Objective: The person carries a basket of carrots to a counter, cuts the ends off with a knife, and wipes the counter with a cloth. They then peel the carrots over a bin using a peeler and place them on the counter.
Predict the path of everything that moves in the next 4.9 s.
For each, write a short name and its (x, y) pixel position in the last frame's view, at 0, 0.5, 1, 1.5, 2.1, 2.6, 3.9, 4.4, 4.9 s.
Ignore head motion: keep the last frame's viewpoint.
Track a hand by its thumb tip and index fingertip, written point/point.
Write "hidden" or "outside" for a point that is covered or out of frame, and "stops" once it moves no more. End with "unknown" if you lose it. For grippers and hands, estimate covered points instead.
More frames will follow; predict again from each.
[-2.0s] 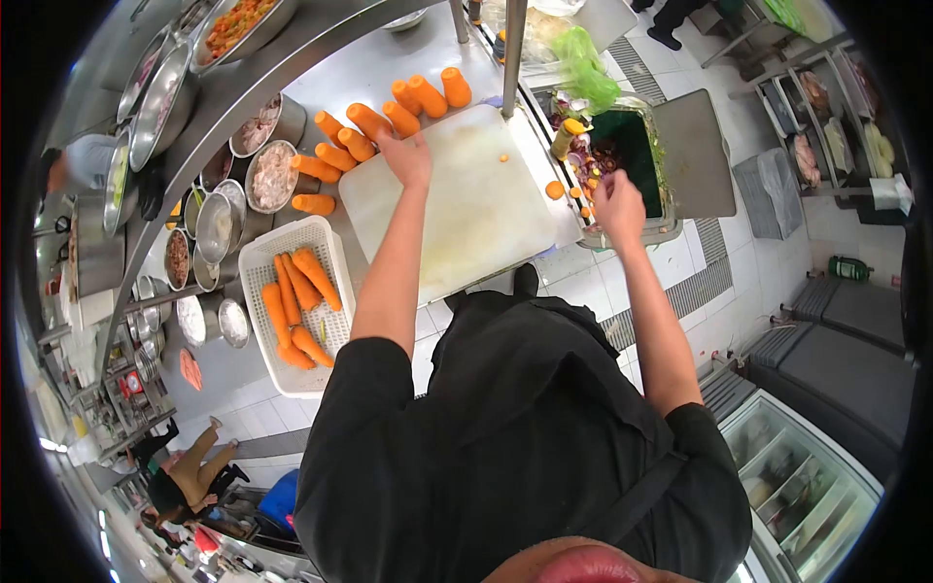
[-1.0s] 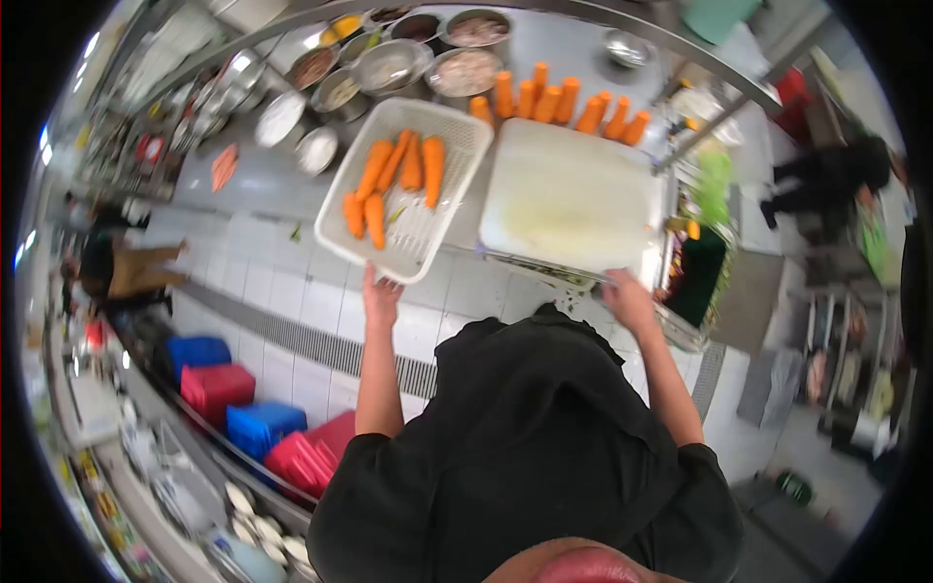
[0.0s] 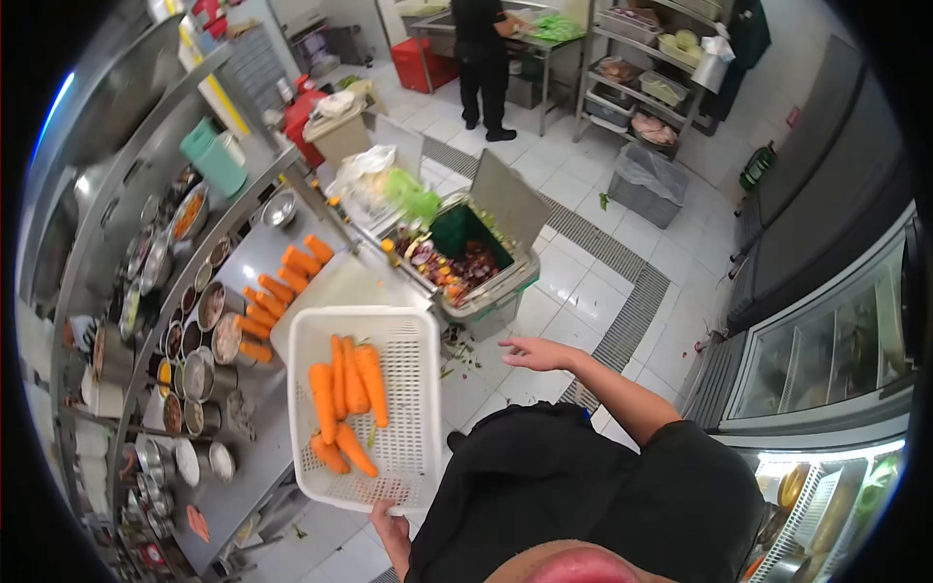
white plastic basket of carrots: (364, 407) (591, 298) (660, 213) (680, 157) (650, 105) (632, 74) hidden hidden hidden
left hand: (390, 501)/(379, 477) (517, 365)/(510, 333) (593, 228)/(596, 207) (635, 157)/(638, 149) (614, 103)/(604, 104) (613, 98)/(615, 106) (588, 128)/(591, 135) (585, 79)/(578, 79) (667, 195)/(666, 199)
right hand: (504, 356)/(500, 341) (664, 319)/(645, 302) (704, 265)/(693, 261) (714, 224)/(706, 222) (685, 143)/(674, 143) (665, 97)/(658, 100) (638, 66)/(642, 68) (582, 95)/(574, 97) (567, 124)/(565, 127)

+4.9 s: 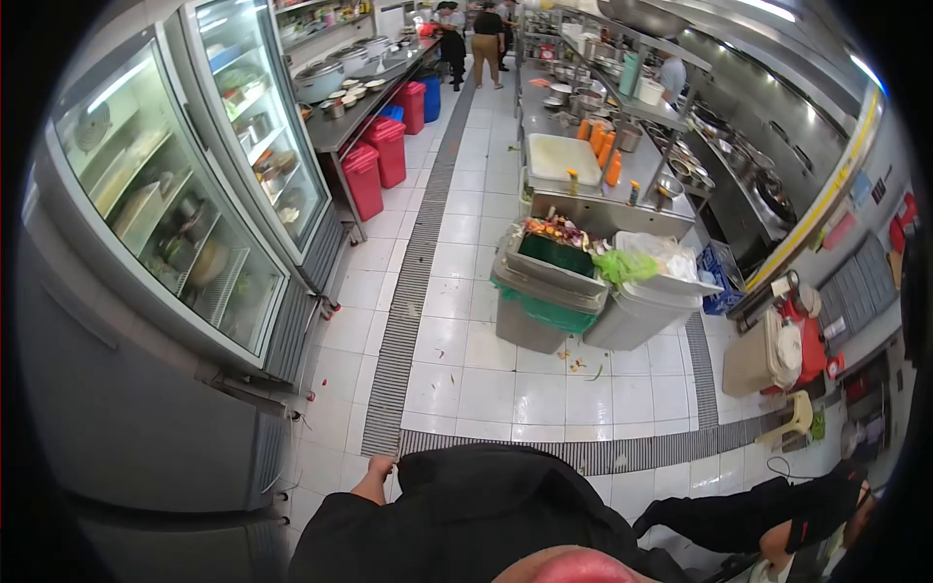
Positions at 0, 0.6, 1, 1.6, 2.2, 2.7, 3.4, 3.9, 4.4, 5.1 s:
blue cloth: hidden (522, 348) (409, 317) (386, 157) (289, 82) (314, 56) (388, 33) (420, 31) (449, 42) (520, 114)
left hand: (394, 456)/(393, 457) (393, 398)/(390, 391) (391, 311)/(396, 313) (285, 223)/(283, 221) (329, 313)/(330, 314) (328, 246)/(331, 244) (348, 216)/(349, 219) (396, 187)/(398, 191) (441, 159)/(444, 162) (495, 126)/(501, 126)
right hand: (581, 507)/(581, 504) (527, 326)/(531, 334) (427, 315)/(421, 311) (403, 140)/(377, 147) (305, 64)/(290, 75) (309, 50)/(307, 55) (385, 26)/(379, 31) (426, 31)/(416, 31) (445, 33)/(442, 35) (520, 111)/(524, 115)

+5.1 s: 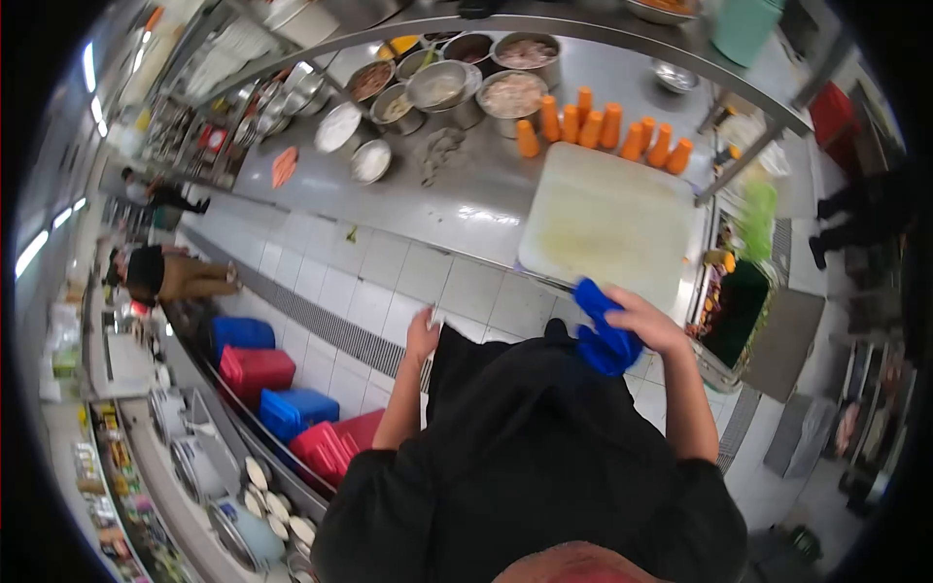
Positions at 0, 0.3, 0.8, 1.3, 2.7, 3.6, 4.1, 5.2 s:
grey rag: (439, 153) (439, 153) (500, 228) (421, 142) (430, 152) stops
metal peeler: hidden hidden hidden hidden hidden outside (306, 74) (672, 352)
left hand: (436, 319)/(432, 302) (440, 164)/(432, 143) (499, 242)/(507, 229) (414, 155)/(400, 131) outside outside (298, 85)/(290, 84) (535, 137)/(513, 126)
right hand: (605, 330)/(591, 312) (623, 409)/(615, 398) (579, 399)/(581, 377) (588, 376)/(603, 361) (577, 364)/(582, 368) (586, 310)/(590, 301) (474, 22)/(467, 11) (663, 357)/(667, 355)

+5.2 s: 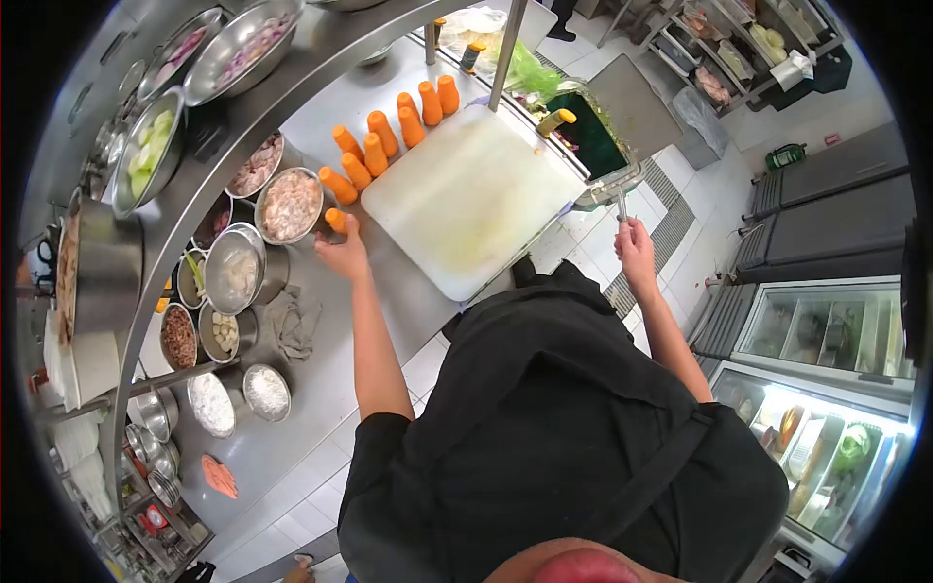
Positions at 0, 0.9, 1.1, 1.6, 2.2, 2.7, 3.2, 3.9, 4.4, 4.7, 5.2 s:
metal peeler: (621, 208) (608, 119) (619, 122) (621, 128) (618, 114) (607, 105) (619, 104) (609, 108) (616, 107) (622, 122) (635, 136)
trimmed carrot: (337, 220) (575, 117) (589, 112) (596, 125) (608, 120) (620, 126) (619, 124) (617, 130) (612, 132) (608, 128) (605, 127)
left hand: (345, 213)/(318, 227) (549, 107)/(563, 104) (564, 100)/(578, 101) (576, 116)/(591, 114) (590, 114)/(603, 113) (602, 118)/(617, 124) (604, 113)/(617, 118) (601, 123)/(616, 127) (591, 121)/(605, 122) (587, 119)/(601, 118) (583, 117)/(593, 112)
right hand: (623, 219)/(618, 214) (621, 123)/(603, 107) (629, 123)/(615, 104) (633, 127)/(617, 114) (631, 119)/(620, 107) (619, 105)/(611, 102) (632, 106)/(620, 99) (620, 112)/(610, 103) (627, 107)/(617, 98) (634, 122)/(626, 108) (645, 131)/(628, 116)

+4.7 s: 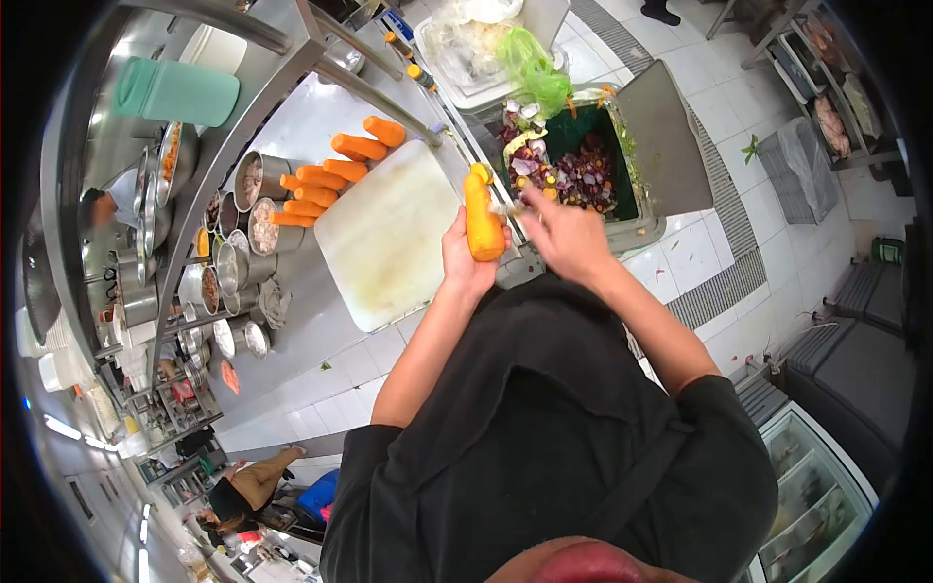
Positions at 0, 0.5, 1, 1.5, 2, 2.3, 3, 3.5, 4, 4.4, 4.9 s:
metal peeler: (506, 210) (484, 249) (504, 198) (498, 204) (499, 196) (513, 191) (524, 172) (529, 169) (544, 165) (536, 166) (516, 207)
trimmed carrot: (483, 217) (480, 214) (495, 220) (484, 206) (484, 202) (485, 202) (499, 225) (512, 223) (514, 220) (518, 229) (501, 222)
left hand: (461, 201)/(490, 195) (455, 198)/(485, 184) (479, 200)/(507, 203) (462, 183)/(491, 182) (461, 185)/(487, 174) (460, 179)/(491, 172) (484, 203)/(512, 206) (497, 198)/(524, 207) (497, 195)/(529, 199) (500, 201)/(524, 202) (478, 199)/(507, 196)
right hand: (524, 212)/(537, 180) (501, 244)/(504, 207) (512, 204)/(519, 179) (516, 207)/(519, 172) (517, 206)/(527, 169) (523, 194)/(527, 161) (529, 182)/(541, 167) (540, 182)/(549, 162) (555, 170)/(567, 154) (546, 174)/(557, 160) (533, 220)/(535, 190)

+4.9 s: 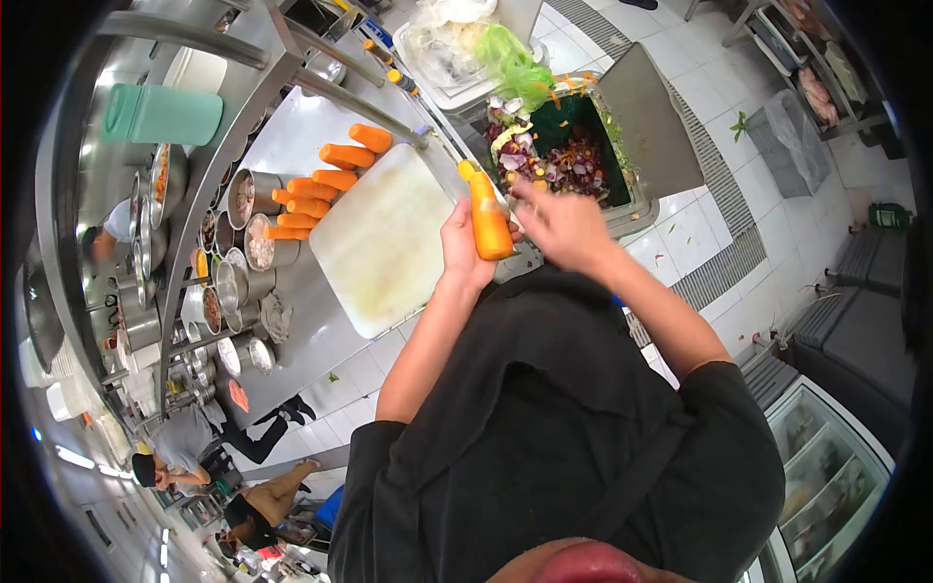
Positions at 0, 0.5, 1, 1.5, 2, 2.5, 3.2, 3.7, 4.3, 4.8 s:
metal peeler: (503, 200) (490, 250) (502, 208) (516, 158) (511, 189) (544, 158) (607, 217) (606, 213) (594, 182) (470, 223)
trimmed carrot: (490, 216) (491, 214) (493, 222) (502, 229) (503, 230) (458, 246) (293, 317) stops
trimmed carrot: (287, 232) (287, 232) (287, 232) (287, 232) (287, 232) (287, 232) (287, 232) (287, 232) (314, 265) (472, 193)
left hand: (466, 195)/(494, 190) (469, 191)/(496, 186) (477, 197)/(505, 200) (490, 201)/(507, 194) (485, 197)/(501, 191) (425, 217)/(454, 212) (285, 308)/(277, 313) (273, 230)/(259, 214) (284, 256)/(303, 243) (447, 172)/(473, 165)
right hand: (521, 210)/(521, 181) (508, 251)/(511, 208) (510, 210)/(521, 178) (531, 158)/(545, 137) (522, 195)/(535, 168) (555, 159)/(568, 154) (603, 217)/(613, 224) (603, 219)/(611, 228) (599, 193)/(598, 182) (482, 228)/(486, 192)

